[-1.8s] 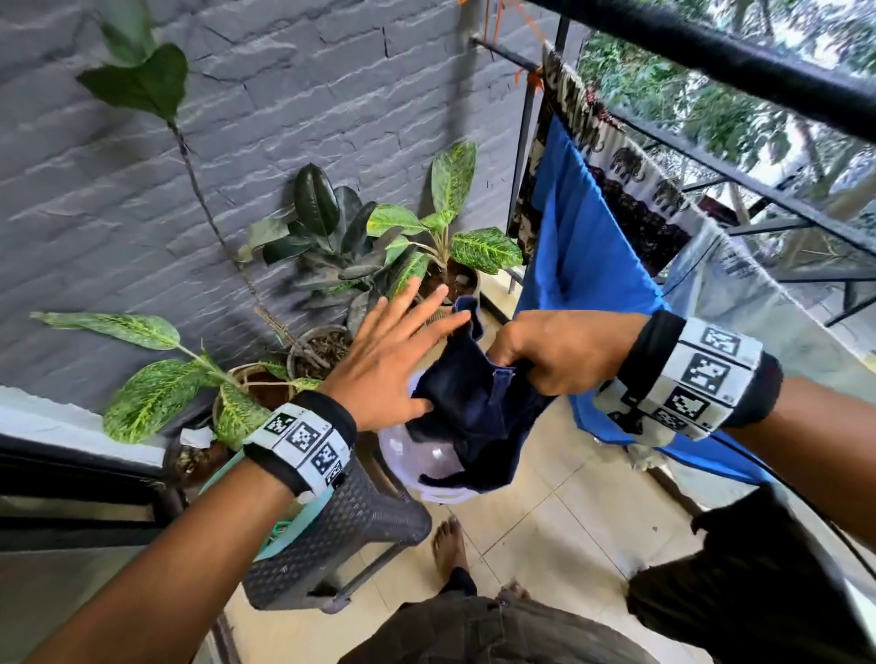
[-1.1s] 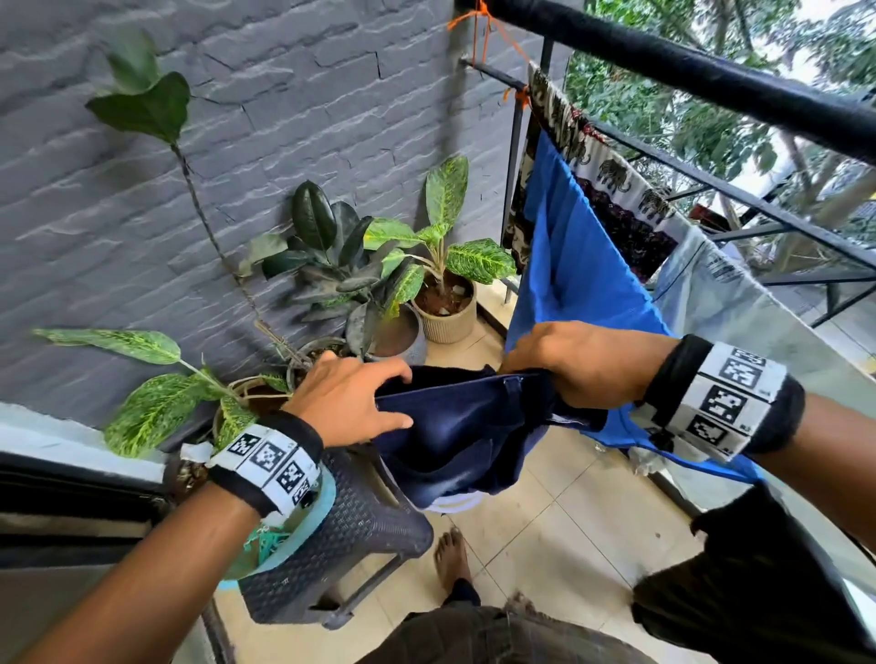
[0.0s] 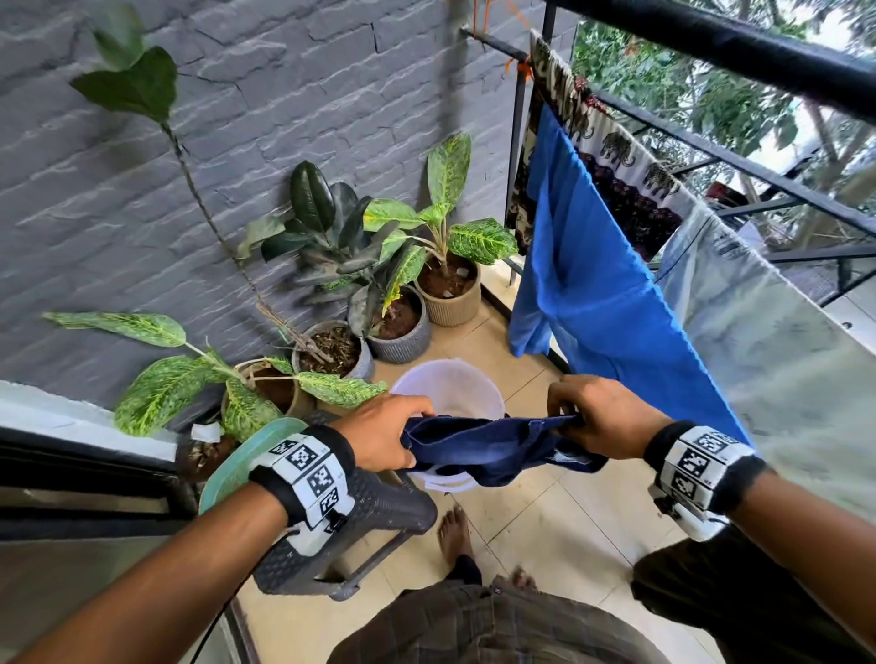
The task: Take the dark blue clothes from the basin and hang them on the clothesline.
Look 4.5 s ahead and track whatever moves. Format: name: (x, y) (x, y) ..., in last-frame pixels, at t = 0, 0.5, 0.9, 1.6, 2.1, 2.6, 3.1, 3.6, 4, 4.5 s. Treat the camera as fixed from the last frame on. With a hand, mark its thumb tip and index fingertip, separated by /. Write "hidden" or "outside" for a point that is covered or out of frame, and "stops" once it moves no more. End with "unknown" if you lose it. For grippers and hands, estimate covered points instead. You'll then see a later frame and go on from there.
dark blue jeans: (493, 446) (474, 431) (473, 432) (479, 435) (498, 344) outside outside hidden hidden hidden
left hand: (414, 458)/(428, 429) (400, 399)/(424, 399) (403, 396)/(439, 393) (367, 399)/(394, 388) (467, 220)/(468, 222) unknown
right hand: (563, 427)/(563, 420) (557, 427)/(546, 422) (539, 470)/(525, 438) (573, 431)/(568, 422) (592, 219)/(574, 205) unknown

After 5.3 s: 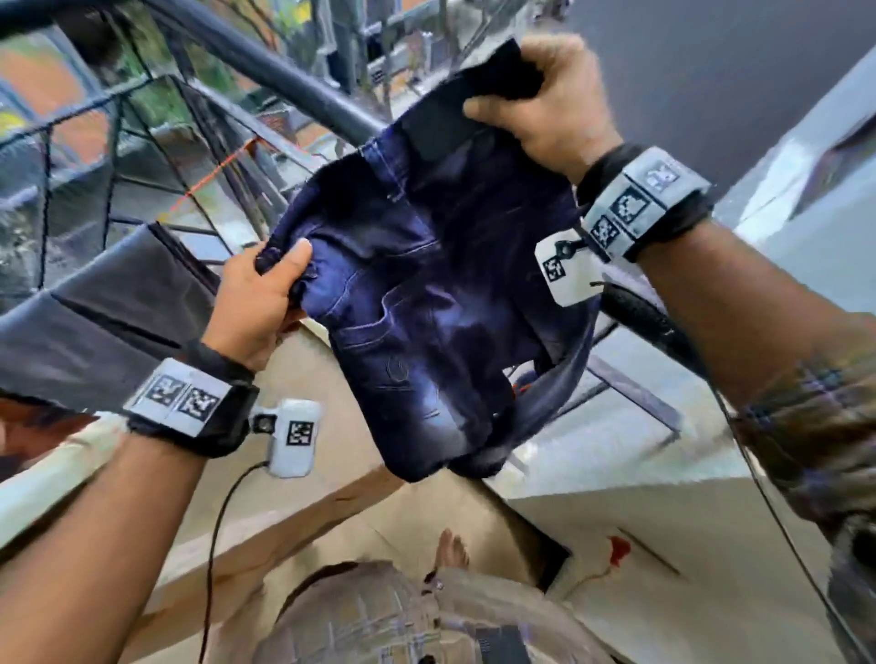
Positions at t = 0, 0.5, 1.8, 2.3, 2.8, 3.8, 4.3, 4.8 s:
dark blue jeans: (445, 281) (434, 367) (451, 419) (472, 445) (478, 429) (466, 432) (489, 420) (502, 420)
beige garment: (260, 555) (260, 555) (94, 612) (193, 583) stops
left hand: (306, 245)/(311, 258) (356, 379)/(349, 352) (243, 557)/(245, 515) (401, 496)/(389, 487) (402, 481)/(399, 507) (333, 492)/(316, 522) (492, 443)/(506, 435) (548, 462)/(515, 475)
right hand: (462, 113)/(480, 90) (425, 264)/(404, 252) (431, 440)/(426, 434) (511, 403)/(540, 412) (499, 436)/(532, 427) (540, 397)/(556, 410) (555, 388)/(538, 369) (555, 409)/(559, 401)

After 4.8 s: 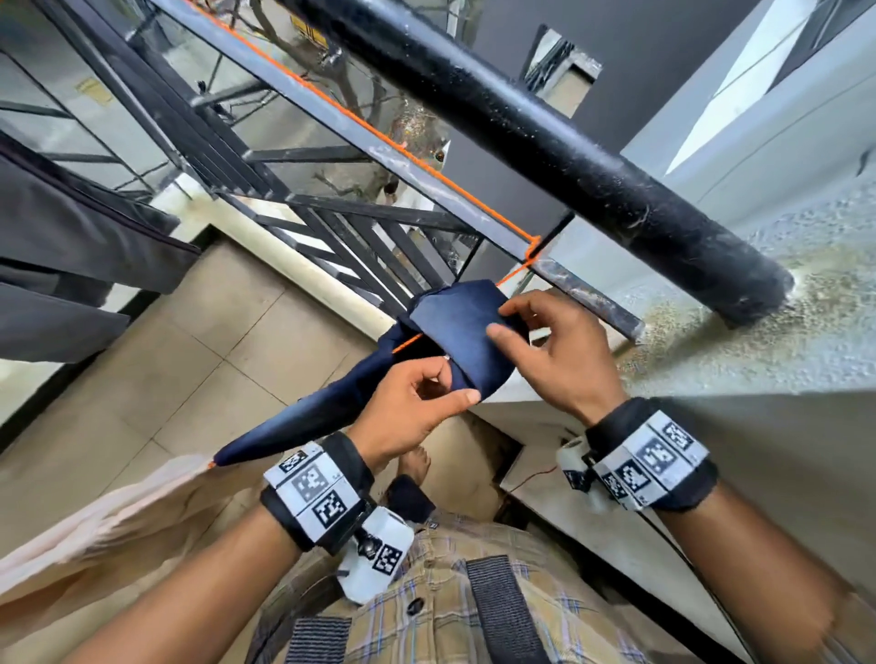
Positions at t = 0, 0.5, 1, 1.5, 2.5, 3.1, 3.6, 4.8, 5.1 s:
dark blue jeans: (431, 345) (424, 345) (416, 333) (416, 324) (433, 355) (426, 343) (423, 347) (419, 355) (464, 357)
left hand: (484, 391)/(447, 407) (461, 409)/(445, 393) (448, 358)/(455, 351) (443, 339)/(449, 341) (390, 360)/(383, 361) (388, 355)/(384, 360) (373, 339)/(385, 349) (399, 330)/(377, 331) (469, 321)/(478, 302)
right hand: (494, 327)/(500, 317) (470, 344)/(486, 345) (447, 340)/(454, 338) (461, 304)/(469, 310) (489, 294)/(486, 295) (508, 261)/(515, 278) (522, 274)/(523, 282) (485, 322)/(482, 329) (502, 295)/(493, 298)

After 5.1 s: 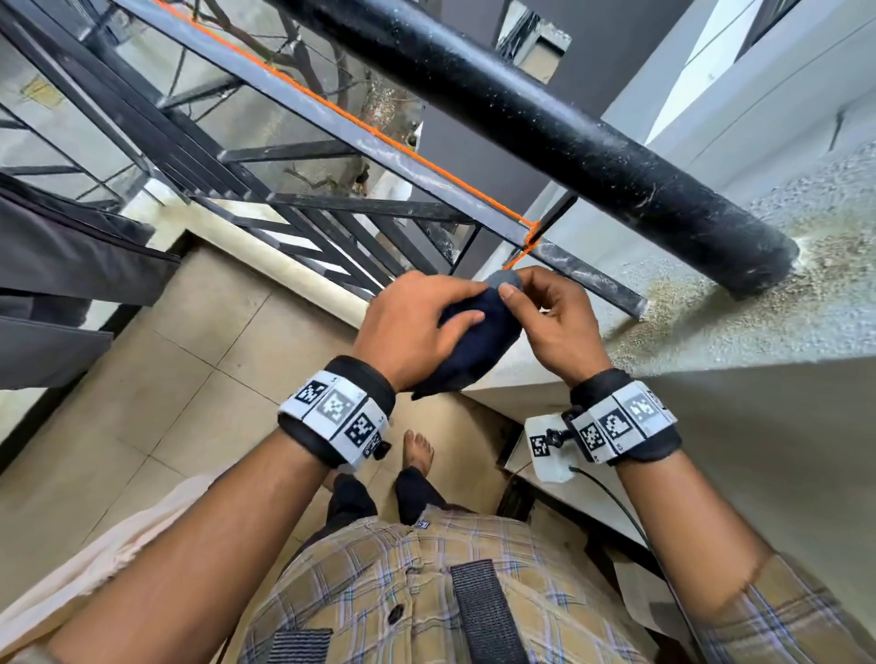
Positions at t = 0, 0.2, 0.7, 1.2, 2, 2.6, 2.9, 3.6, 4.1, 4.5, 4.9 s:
dark blue jeans: (472, 349) (480, 322) (462, 345) (472, 339) (465, 358) (413, 352) (422, 354) (428, 333) (416, 351) (424, 352) (436, 329)
left hand: (475, 313)/(481, 293) (458, 304)/(456, 309) (476, 299)/(474, 298) (464, 312)/(467, 311) (466, 320)/(481, 322) (449, 387)/(435, 395) (426, 374)/(424, 404) (352, 344)/(360, 364) (426, 399)/(417, 390) (422, 380)/(389, 374) (419, 369)/(430, 360)
right hand: (505, 284)/(496, 288) (521, 266)/(510, 275) (503, 298)/(498, 295) (517, 276)/(511, 283) (491, 314)/(495, 315) (475, 350)/(480, 306) (481, 342)/(486, 308) (519, 254)/(506, 250) (482, 302)/(501, 302) (496, 306)/(495, 302) (510, 235)/(506, 244)

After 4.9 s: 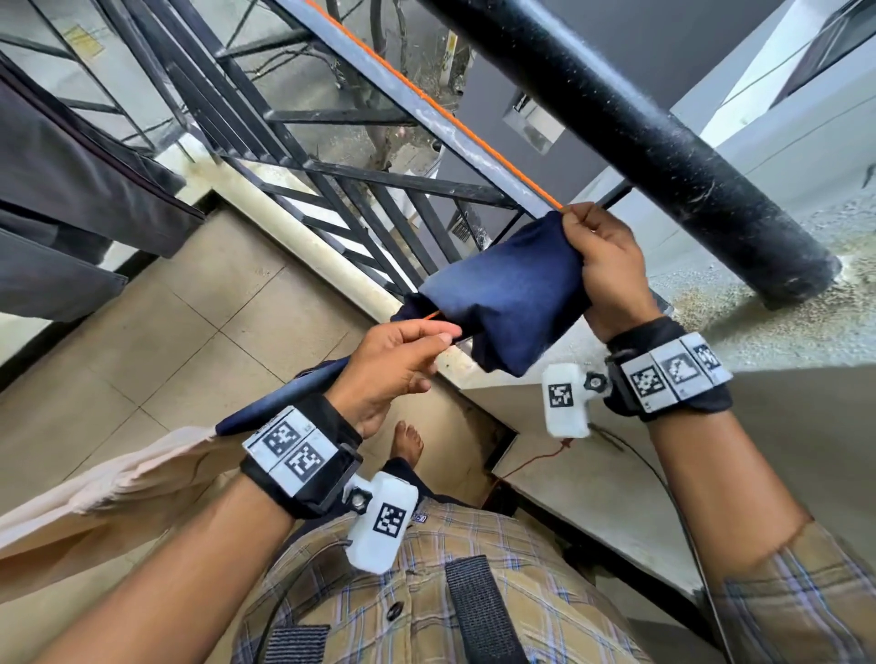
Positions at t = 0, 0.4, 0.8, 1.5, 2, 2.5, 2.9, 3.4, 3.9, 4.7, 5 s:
dark blue jeans: (472, 301) (480, 310) (483, 313) (467, 306) (446, 310) (401, 333) (377, 341) (393, 324) (420, 319) (401, 328) (366, 324)
left hand: (448, 339)/(460, 332) (464, 316)/(476, 298) (450, 332)/(405, 320) (431, 336)/(421, 285) (424, 305)/(411, 278) (301, 385)/(303, 399) (215, 381)/(224, 389) (321, 354)/(334, 350) (438, 353)/(417, 347) (347, 306)/(353, 303) (328, 336)/(337, 324)
right hand: (560, 218)/(556, 225) (562, 228)/(548, 231) (607, 224)/(593, 234) (567, 253)/(573, 198) (550, 238)/(521, 205) (441, 318)/(441, 301) (447, 291)/(489, 299) (512, 253)/(514, 259) (531, 282)/(531, 283) (527, 241)/(543, 244) (397, 310)/(399, 274)

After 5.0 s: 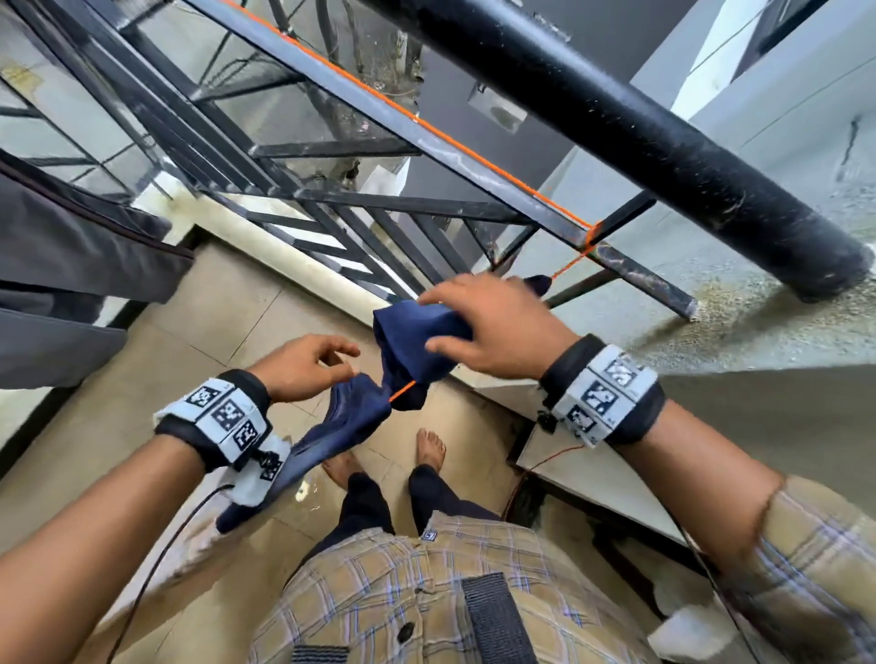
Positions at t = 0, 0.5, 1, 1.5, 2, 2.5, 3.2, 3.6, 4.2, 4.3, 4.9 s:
dark blue jeans: (400, 363) (398, 359) (389, 354) (398, 376) (399, 413) (377, 436) (409, 398) (437, 384) (436, 375) (434, 384) (422, 392)
beige garment: (164, 582) (164, 582) (164, 582) (164, 582) (164, 582) (164, 582) (164, 582) (164, 582) (164, 582) (164, 582) (73, 623)
left hand: (356, 372)/(362, 358) (389, 383)/(379, 375) (278, 481)/(259, 472) (293, 513)/(276, 508) (286, 537)/(293, 555) (248, 488)/(238, 472) (378, 446)/(353, 399) (413, 385)/(420, 374) (404, 404)/(396, 372) (349, 437)/(338, 406) (108, 638)/(101, 602)
right hand: (430, 345)/(424, 307) (413, 375)/(417, 338) (378, 424)/(386, 400) (382, 440)/(383, 421) (400, 448)/(398, 435) (367, 356)/(362, 301) (493, 335)/(492, 329) (509, 317)/(493, 317) (501, 329)/(480, 307) (469, 358)/(446, 333) (222, 542)/(221, 529)

